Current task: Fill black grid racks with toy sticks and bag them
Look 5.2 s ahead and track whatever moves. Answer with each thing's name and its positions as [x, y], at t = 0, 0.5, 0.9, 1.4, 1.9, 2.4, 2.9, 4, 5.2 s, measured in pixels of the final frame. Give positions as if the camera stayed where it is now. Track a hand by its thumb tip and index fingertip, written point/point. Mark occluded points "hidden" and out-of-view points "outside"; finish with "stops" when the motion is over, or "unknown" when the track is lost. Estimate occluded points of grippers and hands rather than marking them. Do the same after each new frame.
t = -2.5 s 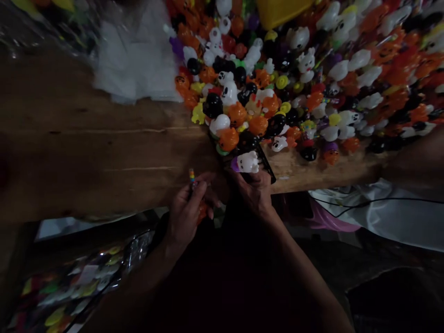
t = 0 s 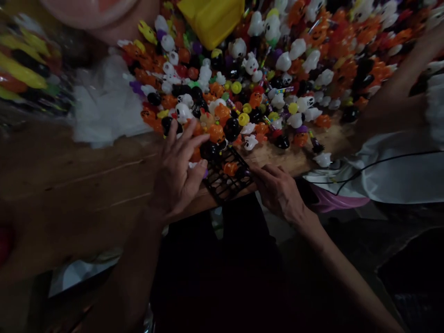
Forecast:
black figure toy stick with red collar: [281, 141] [281, 141] [281, 141] [268, 145] [255, 149] [241, 154] [241, 155] [269, 153] [243, 161]
left hand: [211, 159]/[211, 134] [194, 151]/[208, 136] [205, 164]/[208, 137] [209, 157]/[213, 137] [204, 155]/[212, 138] [202, 156]/[211, 133] [204, 159]/[225, 148] [202, 153]/[213, 140] [202, 154]/[216, 137]
right hand: [254, 177]/[247, 173] [210, 166]/[210, 164] [202, 175]/[204, 175] [277, 130]/[271, 130] [276, 131]/[272, 128] [251, 178]/[242, 177] [254, 175]/[254, 173] [247, 167]/[245, 168] [256, 174]/[256, 170]

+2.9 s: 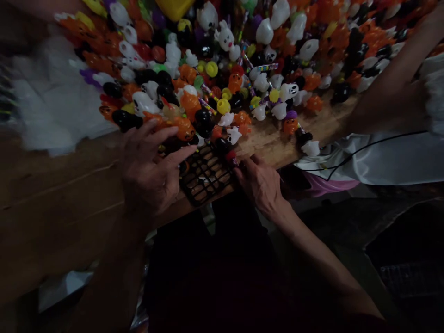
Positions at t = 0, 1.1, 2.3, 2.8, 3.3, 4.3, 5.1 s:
black figure toy stick with red collar: [224, 149] [249, 145] [226, 155] [246, 150] [235, 160] [243, 147] [262, 149]
left hand: [173, 161]/[196, 146] [170, 154]/[181, 137] [170, 154]/[182, 134] [175, 156]/[184, 134] [175, 153]/[186, 134] [172, 152]/[184, 135] [172, 152]/[181, 135]
right hand: [238, 170]/[239, 167] [227, 164]/[226, 164] [240, 168]/[240, 164] [255, 170]/[248, 160] [247, 165]/[242, 164] [233, 162]/[236, 161] [232, 166]/[233, 165]

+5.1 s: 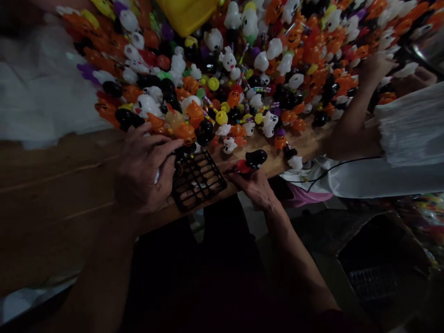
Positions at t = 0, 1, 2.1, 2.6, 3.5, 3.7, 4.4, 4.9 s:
black figure toy stick with red collar: [254, 160] [220, 151] [215, 156] stops
white ghost toy stick with black collar: [296, 162] [296, 162] [296, 162] [296, 162] [263, 150] [260, 149] [253, 149] [253, 149]
right hand: [226, 174]/[226, 173] [223, 173]/[225, 170] [282, 96]/[261, 101] [255, 164]/[260, 153] [275, 168]/[283, 151] [231, 135]/[238, 126] [203, 105]/[204, 112] [227, 105]/[228, 107]

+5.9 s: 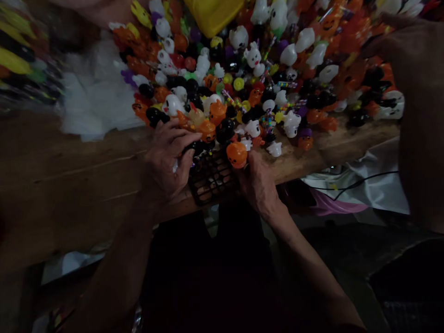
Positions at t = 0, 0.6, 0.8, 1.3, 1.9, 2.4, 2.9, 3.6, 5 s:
orange double pumpkin toy stick: [237, 154] [236, 151] [243, 152] [217, 156] [211, 165] [202, 166] [196, 166] stops
left hand: [193, 152]/[204, 138] [190, 151]/[201, 135] [194, 154]/[201, 135] [191, 149]/[200, 133] [212, 178]/[202, 132] [206, 168]/[210, 155] [203, 169]/[213, 157] [201, 157]/[212, 158] [202, 157]/[215, 152]
right hand: [239, 167]/[240, 167] [218, 162]/[218, 168] [222, 167]/[221, 168] [203, 169]/[201, 170] [204, 172]/[206, 180] [204, 176]/[201, 176] [200, 176]/[201, 174] [243, 175]/[242, 171] [224, 163]/[224, 166]

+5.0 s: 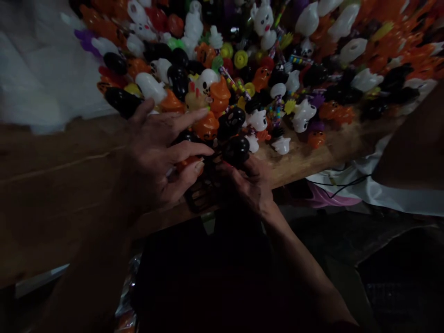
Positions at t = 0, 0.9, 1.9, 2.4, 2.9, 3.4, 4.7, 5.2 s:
black figure toy stick with red collar: [235, 150] [226, 152] [218, 153] stops
white ghost toy stick with black collar: [281, 145] [281, 145] [264, 167] [260, 149] [256, 151] [243, 139] [272, 149] [272, 149]
left hand: [197, 159]/[213, 152] [226, 160]/[252, 132] [233, 155]/[234, 139] [228, 156]/[219, 144] [227, 157]/[222, 146] [206, 122]/[229, 124] [225, 155]/[234, 147] [225, 155]/[235, 146]
right hand: [225, 164]/[223, 166] [232, 164]/[228, 159] [281, 156]/[271, 147] [261, 168]/[256, 156] [265, 177]/[256, 169] [233, 152]/[228, 147] [250, 76]/[249, 85] [240, 75]/[238, 79]

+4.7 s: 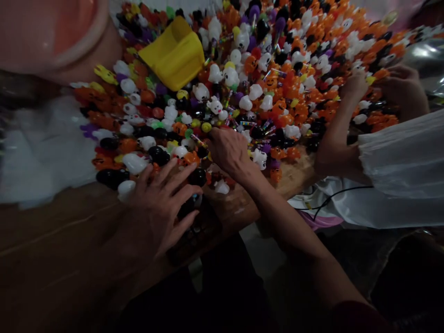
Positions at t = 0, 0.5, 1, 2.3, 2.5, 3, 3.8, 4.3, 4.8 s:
black figure toy stick with red collar: hidden hidden hidden [243, 191] [241, 190] [216, 203] [210, 187] [218, 190] [218, 198]
left hand: [192, 203]/[199, 195] [192, 203]/[200, 194] [193, 204]/[200, 193] [193, 205]/[195, 190] [194, 205]/[194, 191] [192, 197]/[194, 186] stops
right hand: [208, 140]/[210, 144] [201, 140]/[202, 141] [243, 115]/[237, 114] [253, 200]/[254, 195] [257, 201]/[254, 197] [219, 226]/[218, 227] [210, 208]/[207, 204] [213, 210]/[207, 208] [211, 214]/[216, 210]

